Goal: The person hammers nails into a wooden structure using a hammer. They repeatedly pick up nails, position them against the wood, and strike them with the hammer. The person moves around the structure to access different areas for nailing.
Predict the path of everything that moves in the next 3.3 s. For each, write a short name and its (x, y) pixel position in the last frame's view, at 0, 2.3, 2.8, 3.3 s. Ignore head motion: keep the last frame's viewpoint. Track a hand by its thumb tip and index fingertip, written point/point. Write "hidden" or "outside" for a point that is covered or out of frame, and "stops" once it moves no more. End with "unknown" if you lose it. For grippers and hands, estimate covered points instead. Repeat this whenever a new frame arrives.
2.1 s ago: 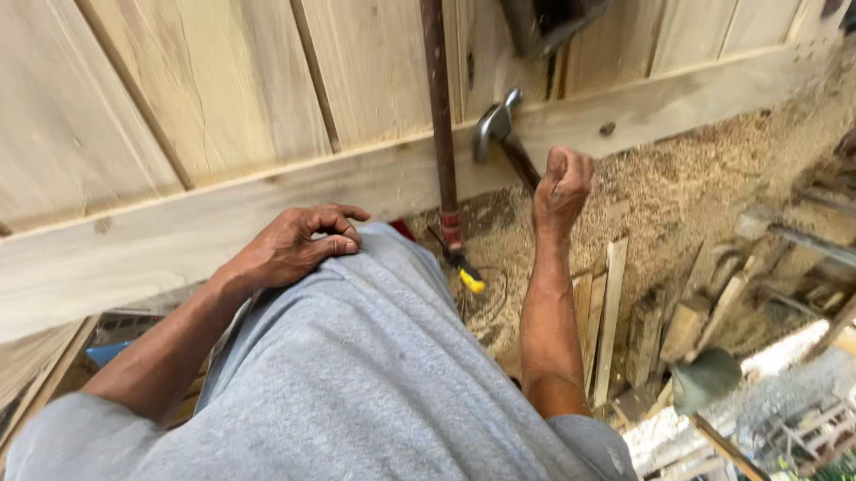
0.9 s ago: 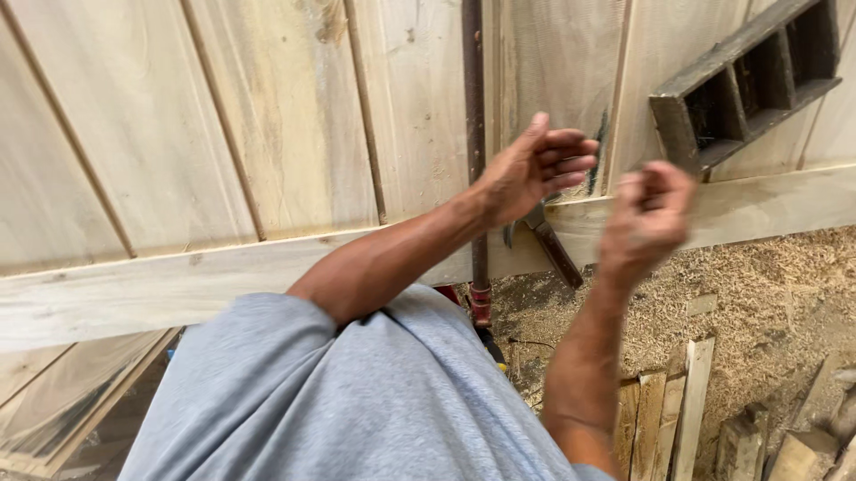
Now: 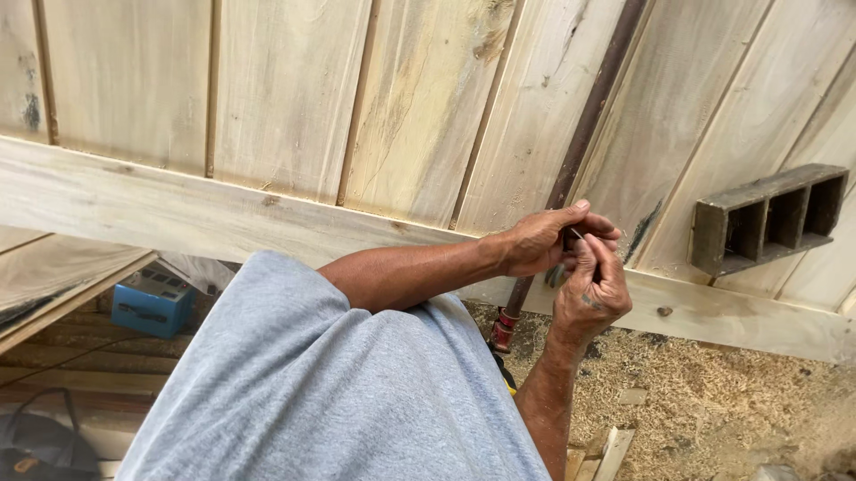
claw hammer with dark handle: (555, 275) outside outside outside
right hand: (587, 245)/(587, 245) outside outside outside

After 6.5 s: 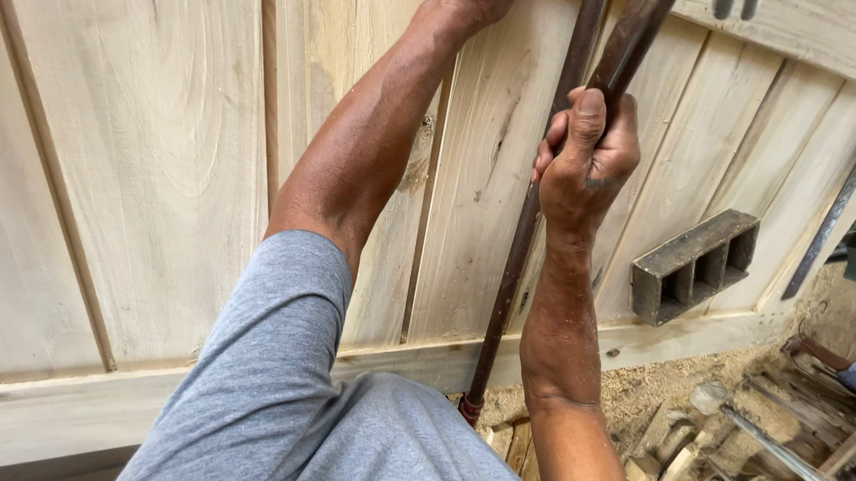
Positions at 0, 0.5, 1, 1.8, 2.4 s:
claw hammer with dark handle: (635, 33) (668, 25) (568, 52) (586, 56) (529, 131)
small bunch of nails: hidden hidden hidden (348, 242) (424, 197)
right hand: (594, 101)/(571, 111) (583, 84)/(560, 92) (578, 82)/(558, 93) (563, 79)/(535, 108) (489, 179)/(492, 182)

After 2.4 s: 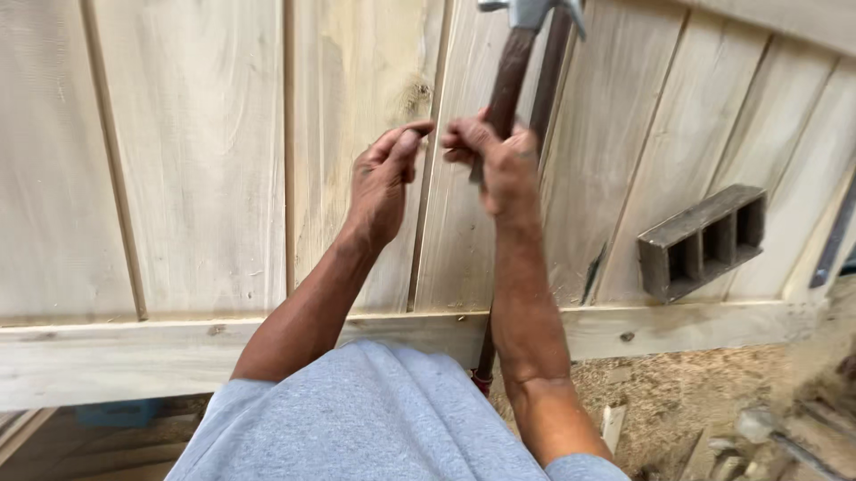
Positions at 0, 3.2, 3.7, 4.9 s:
claw hammer with dark handle: (512, 69) (704, 37) (759, 41) hidden
left hand: (423, 138)/(437, 130) (573, 28)/(570, 17) (485, 150)/(485, 148) (486, 159)/(486, 152)
right hand: (479, 117)/(482, 122) (693, 46)/(680, 68) (735, 80)/(694, 90) (521, 433)/(502, 435)

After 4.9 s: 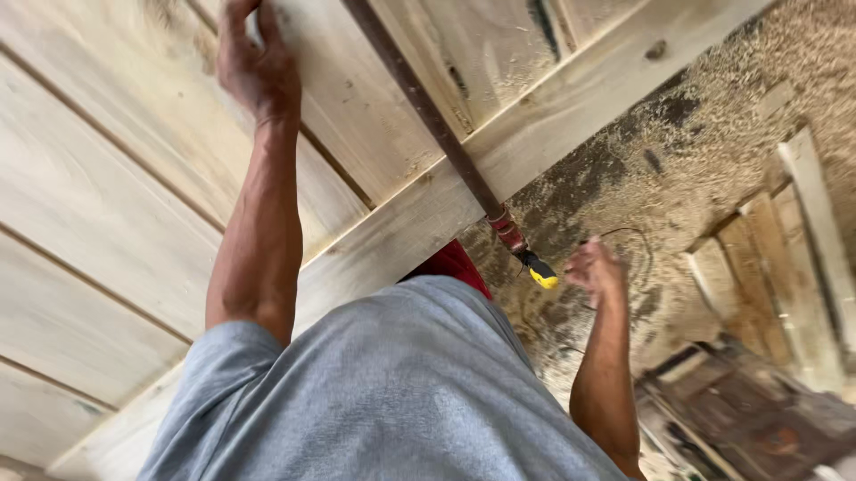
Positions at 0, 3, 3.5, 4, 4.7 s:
long pipe clamp with red jaws: (425, 110) hidden hidden (462, 172) outside
yellow and black screwdriver: (535, 266) (531, 277) (557, 242) (513, 286) (732, 178)
right hand: (591, 238)/(577, 253) (560, 290)/(533, 256) (615, 259)/(606, 247) (493, 246)/(501, 221) (686, 124)/(693, 83)

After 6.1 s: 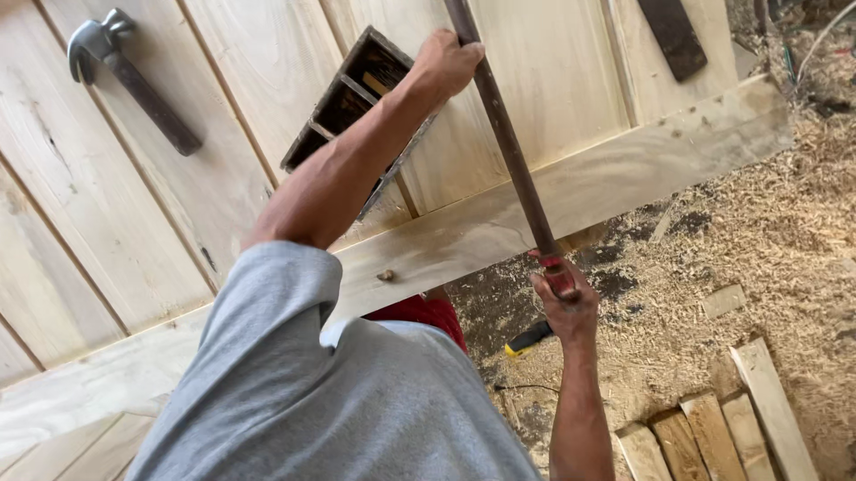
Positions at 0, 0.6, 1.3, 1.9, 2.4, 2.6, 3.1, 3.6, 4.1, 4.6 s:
long pipe clamp with red jaws: (506, 140) (508, 178) (516, 194) (521, 213) (521, 205) (520, 209) (510, 196) (510, 179) (507, 165) (511, 178)
yellow and black screwdriver: (532, 335) (515, 319) (515, 331) (538, 316) (570, 290) (545, 305) (536, 315) (566, 296) (544, 289) (540, 322)
left hand: (480, 54)/(470, 67) (520, 261)/(545, 242) (523, 253)/(553, 244) (530, 262)/(554, 251) (534, 259)/(557, 248) (533, 264)/(555, 250) (522, 259)/(550, 248) (527, 254)/(555, 245) (535, 273)/(557, 253) (531, 274)/(554, 257)
right hand: (532, 280)/(544, 262) (518, 269)/(539, 256) (508, 365)/(542, 308) (571, 327)/(558, 280) (576, 314)/(523, 285) (575, 368)/(573, 321) (586, 371)/(583, 319) (549, 346)/(517, 318) (532, 283)/(547, 265) (521, 322)/(537, 324)

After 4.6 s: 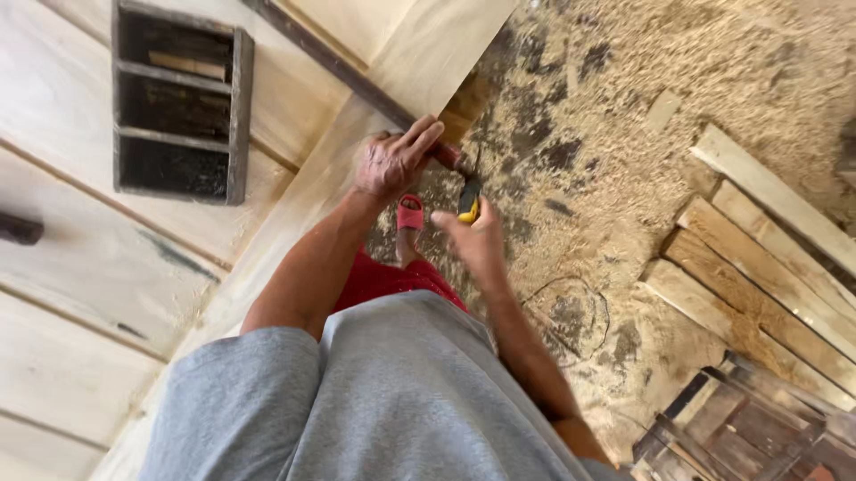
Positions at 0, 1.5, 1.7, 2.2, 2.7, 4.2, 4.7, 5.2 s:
three-compartment wooden nail box: (181, 104) (181, 104) (181, 104) (181, 104) (181, 104) (178, 99) (4, 216) outside
long pipe clamp with red jaws: (348, 73) (278, 17) (269, 11) (258, 3) outside (65, 36) stops
yellow and black screwdriver: (469, 198) (456, 193) (462, 190) (454, 195) (468, 141) stops
left hand: (431, 158)/(438, 126) (433, 153)/(437, 123) (429, 157)/(436, 128) (423, 152)/(434, 121) (437, 146)/(439, 113) (136, 289)/(137, 289) outside unknown
right hand: (445, 205)/(465, 199) (478, 178)/(441, 193) (471, 186)/(447, 213) (428, 188)/(457, 160) (522, 108)/(531, 87) (219, 106)/(247, 90) (54, 222)/(74, 199) (32, 215)/(52, 206)

